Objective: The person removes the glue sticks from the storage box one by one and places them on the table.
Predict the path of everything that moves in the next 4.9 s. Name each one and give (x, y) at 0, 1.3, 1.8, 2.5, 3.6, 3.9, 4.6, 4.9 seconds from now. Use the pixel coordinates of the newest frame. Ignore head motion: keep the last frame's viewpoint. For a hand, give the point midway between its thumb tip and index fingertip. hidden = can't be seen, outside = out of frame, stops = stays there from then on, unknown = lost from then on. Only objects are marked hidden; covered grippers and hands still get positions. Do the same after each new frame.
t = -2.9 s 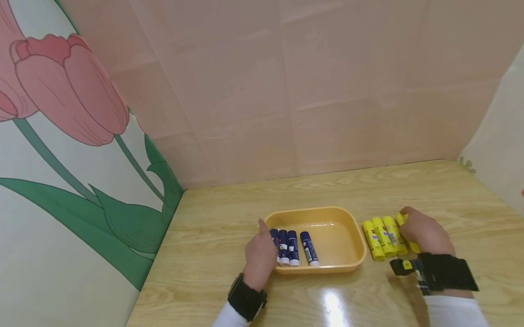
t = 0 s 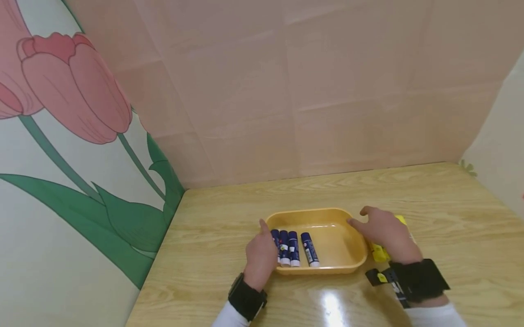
left hand: (280, 232) (280, 232) (280, 231) (280, 231) (283, 223) (296, 220) (332, 234) (335, 239)
right hand: (371, 218) (371, 230) stops

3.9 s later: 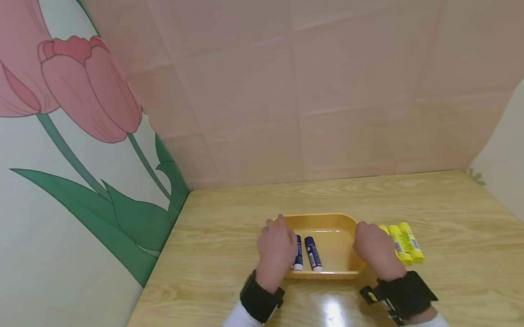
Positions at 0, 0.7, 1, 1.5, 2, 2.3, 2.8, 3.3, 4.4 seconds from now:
dark blue glue stick: (313, 253) hidden hidden hidden hidden hidden hidden hidden (311, 237)
left hand: (300, 224) (335, 238) (339, 243) (339, 251) (329, 247) (327, 248) (329, 248) (330, 244) (326, 236)

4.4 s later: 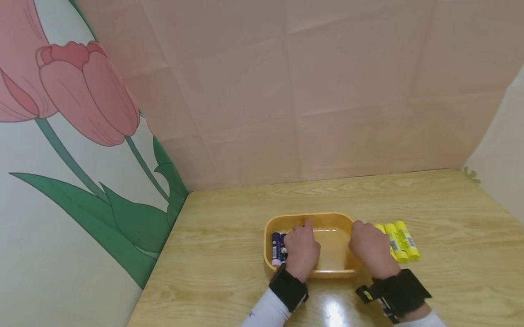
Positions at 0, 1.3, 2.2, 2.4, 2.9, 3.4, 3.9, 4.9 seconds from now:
dark blue glue stick: (308, 236) (310, 232) (309, 229) (309, 229) (305, 230) (299, 233) (287, 235) (271, 239)
left hand: (323, 236) (323, 233) (321, 227) (321, 226) (318, 228) (313, 228) (303, 226) (288, 230)

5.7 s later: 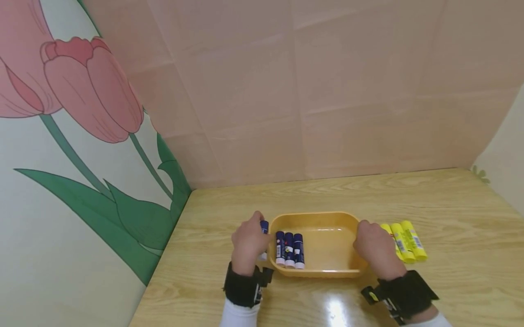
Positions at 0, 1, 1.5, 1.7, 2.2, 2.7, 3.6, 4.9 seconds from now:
left hand: (282, 228) (273, 233) (274, 236) (275, 236) (277, 237) (277, 236) (275, 242) (274, 243)

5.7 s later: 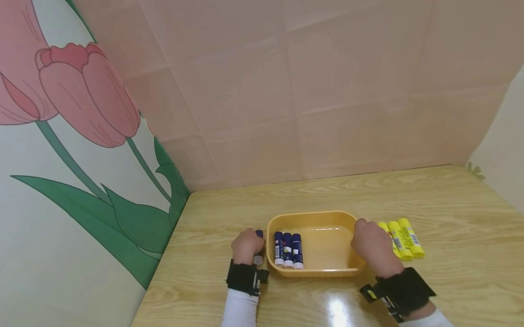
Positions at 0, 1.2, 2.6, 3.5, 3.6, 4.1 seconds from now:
left hand: (273, 244) (273, 243) (280, 236) (281, 226) (282, 227) (305, 242)

